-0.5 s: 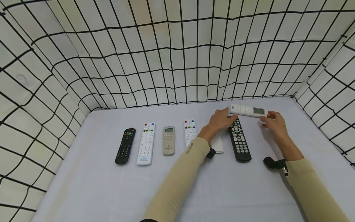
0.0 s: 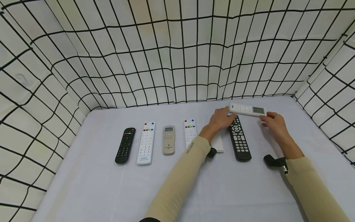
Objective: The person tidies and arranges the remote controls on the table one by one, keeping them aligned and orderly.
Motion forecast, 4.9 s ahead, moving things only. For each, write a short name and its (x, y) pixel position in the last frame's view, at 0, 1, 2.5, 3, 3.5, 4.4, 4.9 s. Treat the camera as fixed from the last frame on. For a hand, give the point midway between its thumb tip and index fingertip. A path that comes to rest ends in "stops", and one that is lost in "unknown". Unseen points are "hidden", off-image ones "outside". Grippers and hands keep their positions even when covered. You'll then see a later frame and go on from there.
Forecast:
white air conditioner remote with display: (248, 110) (249, 109) (252, 114) (254, 116) (258, 120) (261, 122) (261, 124)
left hand: (224, 110) (224, 110) (230, 116) (236, 121) (242, 126) (247, 131) (249, 133)
right hand: (256, 114) (256, 112) (261, 108) (262, 108) (263, 107) (259, 107) (257, 109)

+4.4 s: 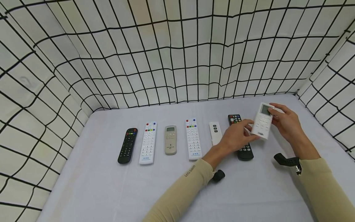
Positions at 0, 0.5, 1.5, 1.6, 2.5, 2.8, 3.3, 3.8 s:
white air conditioner remote with display: (263, 121) (263, 123) (265, 127) (265, 127) (263, 131) stops
left hand: (249, 130) (250, 132) (255, 139) (255, 138) (253, 141) (253, 143) (253, 143) (253, 137)
right hand: (260, 106) (259, 108) (258, 111) (258, 112) (256, 117) (256, 117) (254, 119) (257, 116)

